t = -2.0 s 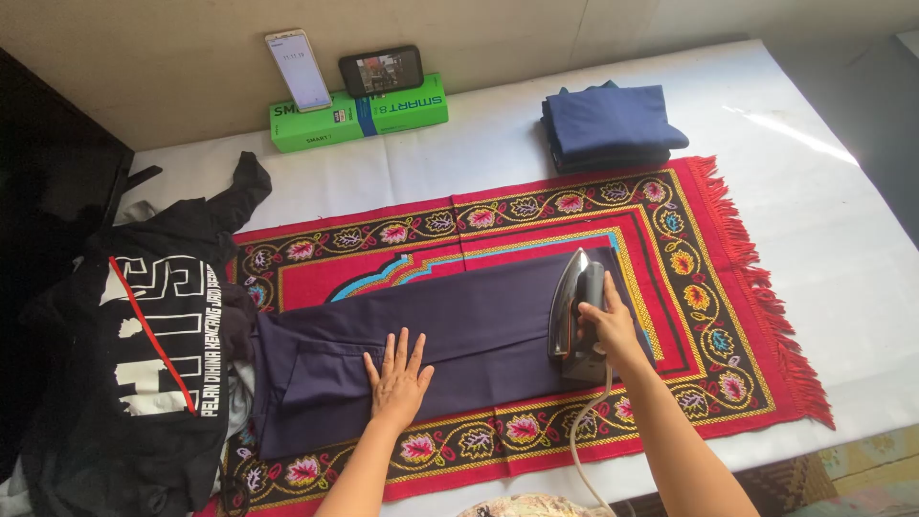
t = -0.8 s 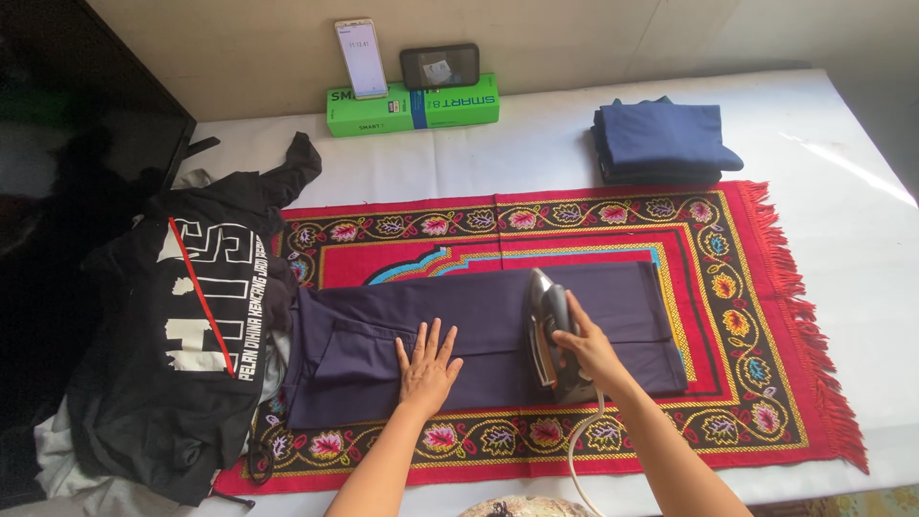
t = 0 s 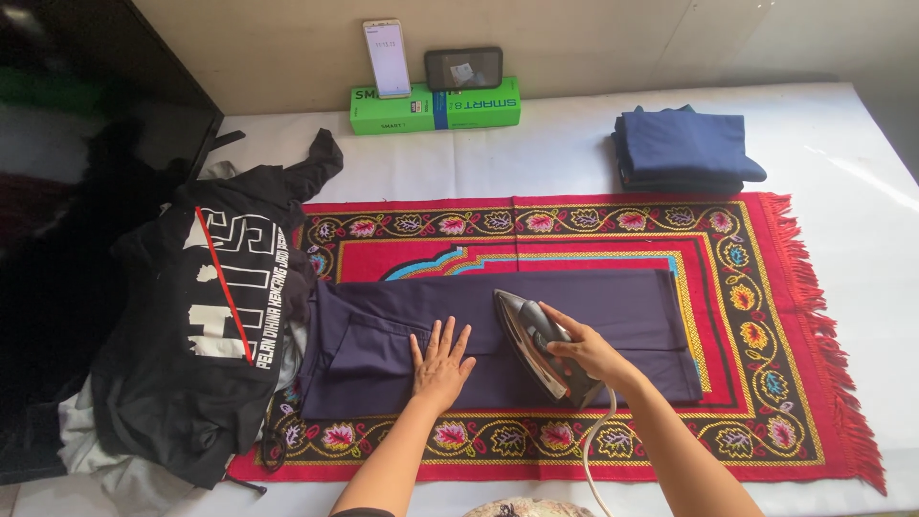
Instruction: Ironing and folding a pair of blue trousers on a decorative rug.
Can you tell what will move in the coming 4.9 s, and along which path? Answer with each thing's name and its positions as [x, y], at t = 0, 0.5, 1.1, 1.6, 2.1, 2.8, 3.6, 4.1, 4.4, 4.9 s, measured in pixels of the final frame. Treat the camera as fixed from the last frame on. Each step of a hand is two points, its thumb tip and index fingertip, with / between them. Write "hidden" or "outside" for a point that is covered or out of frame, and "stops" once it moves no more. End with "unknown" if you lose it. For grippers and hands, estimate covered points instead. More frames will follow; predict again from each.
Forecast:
corded clothes iron: [546, 350] [529, 349] [467, 337] [479, 337] [609, 328] [624, 330] [512, 396] [641, 397] [694, 404] [754, 404]
left hand: [473, 360]/[467, 326] [417, 341]/[393, 312] [425, 349]/[395, 315] [418, 343]/[396, 314] [416, 342]/[394, 314] stops
right hand: [547, 348]/[541, 302] [529, 345]/[521, 301] [468, 338]/[451, 298] [478, 332]/[472, 289] [613, 319]/[628, 283] [630, 316]/[644, 289] [528, 413]/[502, 372] [658, 407]/[646, 362] [710, 409]/[701, 369] [771, 415]/[778, 375]

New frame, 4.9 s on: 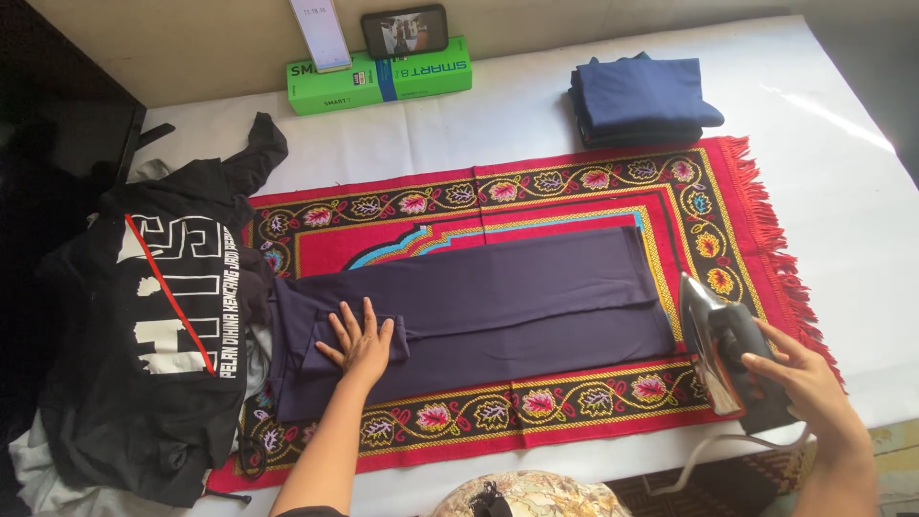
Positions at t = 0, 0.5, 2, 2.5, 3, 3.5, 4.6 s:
corded clothes iron: [729, 353] [531, 314] [605, 314] [597, 320] [583, 350] [644, 345] [731, 267]
left hand: [390, 322]/[364, 299] [472, 319]/[453, 287] [469, 320]/[451, 287] [468, 319]/[450, 288] [468, 319]/[450, 287] [469, 320]/[451, 288] [460, 324]/[442, 292]
right hand: [745, 362]/[750, 322] [537, 320]/[537, 270] [610, 310]/[622, 267] [602, 321]/[610, 275] [595, 356]/[593, 342] [653, 339]/[656, 327] [753, 266]/[765, 264]

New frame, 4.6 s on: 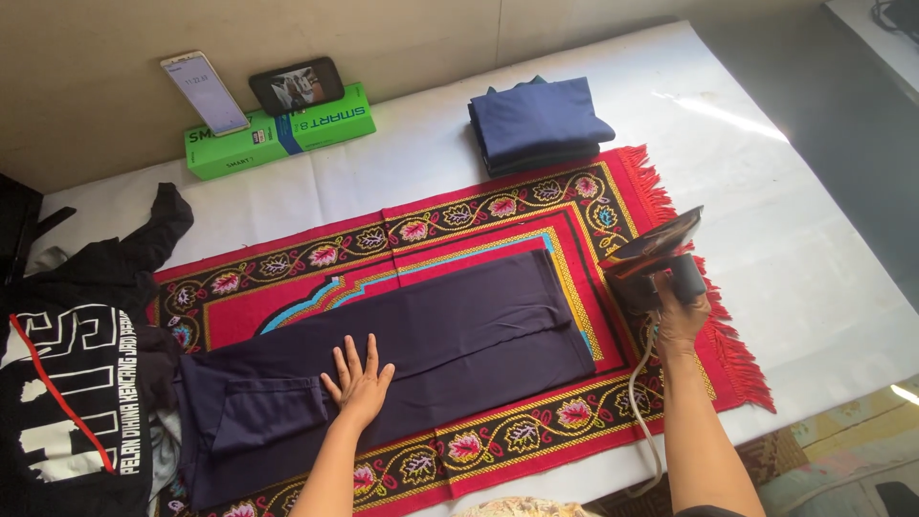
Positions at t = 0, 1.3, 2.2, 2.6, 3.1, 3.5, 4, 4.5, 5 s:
corded clothes iron: [655, 270] [684, 287] stops
navy blue trousers: [391, 368] [391, 368] [385, 378] [312, 418] [266, 420] [302, 393] [305, 399] [295, 403] [307, 397]
left hand: [391, 367]/[371, 336] [392, 384]/[374, 351] [340, 412]/[344, 391] [230, 421]/[245, 402] [161, 435]/[208, 413] [179, 426]/[213, 412] [199, 437]/[197, 429] [203, 452]/[162, 448] [218, 441]/[188, 432]
right hand: [658, 275]/[670, 271] [550, 313]/[580, 299] [546, 312]/[560, 302] [454, 329]/[451, 308] [250, 381]/[247, 354] [232, 408]/[237, 371] [357, 337]/[353, 322] [373, 336]/[389, 326] [360, 336]/[362, 323]

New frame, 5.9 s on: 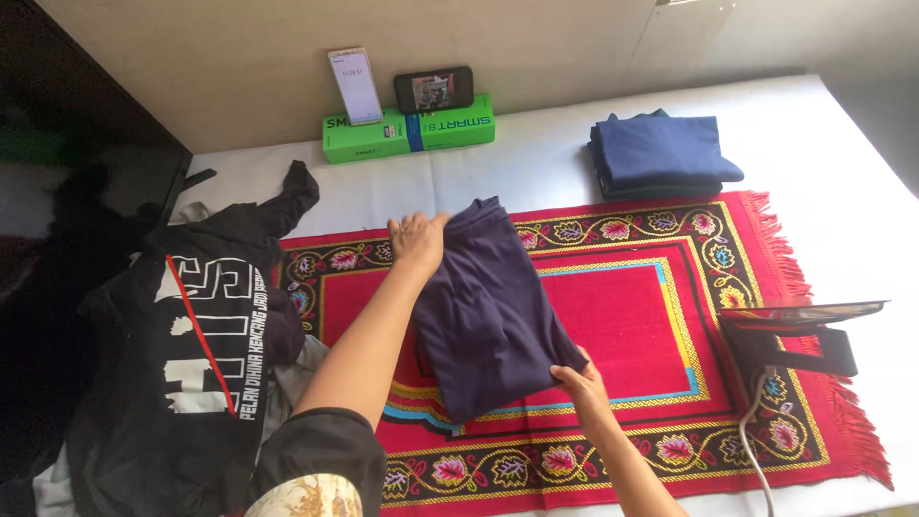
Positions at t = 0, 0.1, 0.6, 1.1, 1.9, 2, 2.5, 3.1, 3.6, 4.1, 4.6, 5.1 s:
navy blue trousers: [492, 313] [489, 307] [481, 304] [476, 306] [471, 334] [471, 335] [470, 333] [470, 329] stops
left hand: [433, 227]/[445, 215] [429, 221]/[441, 200] [445, 381]/[427, 392] [423, 387]/[408, 389] [419, 402]/[407, 405] [414, 408]/[403, 411] [421, 337]/[407, 312] [406, 265]/[406, 268] [407, 257]/[395, 237] [430, 313]/[404, 286] [416, 319]/[401, 292] [420, 318]/[407, 290]
right hand: [557, 366]/[559, 345] [552, 366]/[552, 345] [561, 354]/[561, 357] [558, 361]/[560, 373] [542, 369]/[545, 375] [542, 368]/[547, 372] [510, 293]/[527, 289] [508, 243]/[515, 245] [507, 242]/[516, 238] [463, 280]/[469, 243] [427, 301]/[423, 267] [436, 296]/[437, 260]

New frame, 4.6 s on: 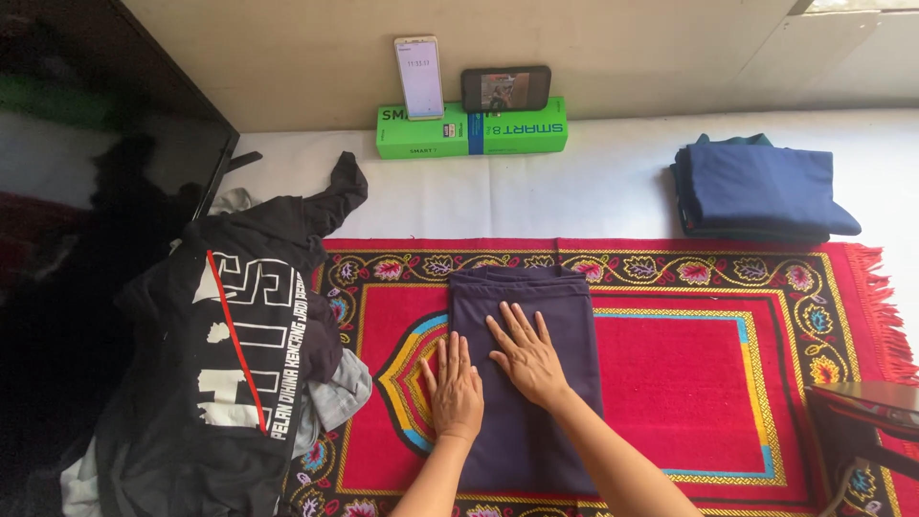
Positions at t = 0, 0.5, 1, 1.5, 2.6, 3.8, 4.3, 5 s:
corded clothes iron: [867, 428] [867, 428] [867, 428] [867, 428] [867, 428] [867, 428] [880, 401] [641, 391]
left hand: [473, 368]/[460, 336] [479, 369]/[468, 336] [483, 368]/[471, 337] [482, 371]/[471, 339] [488, 399]/[469, 363] [499, 448]/[486, 410] stops
right hand: [490, 353]/[490, 315] [500, 348]/[505, 307] [536, 332]/[559, 301] [568, 387]/[589, 356] [562, 415]/[580, 379] [886, 477]/outside [877, 420]/[894, 431] [654, 393]/[651, 378]

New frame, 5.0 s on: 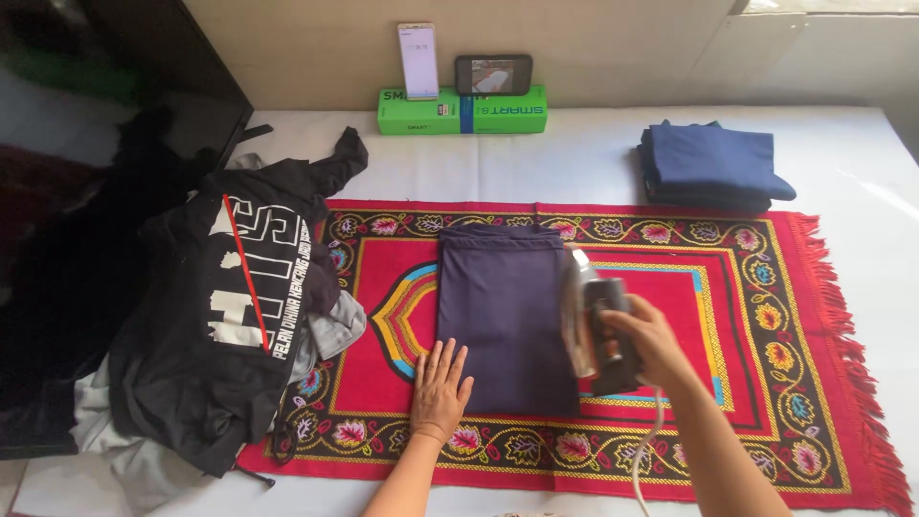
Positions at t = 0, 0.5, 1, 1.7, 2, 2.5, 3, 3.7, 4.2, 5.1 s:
corded clothes iron: [600, 325] [505, 329] [486, 298] [530, 311] [533, 321] [545, 313] [561, 306] [504, 296] [490, 302] [490, 297]
right hand: [607, 315]/[606, 305] [495, 306]/[500, 304] [468, 274]/[476, 272] [517, 286]/[531, 293] [533, 312]/[531, 300] [548, 304]/[549, 289] [565, 291]/[576, 268] [504, 289]/[495, 255] [481, 297]/[472, 261] [487, 286]/[484, 250]

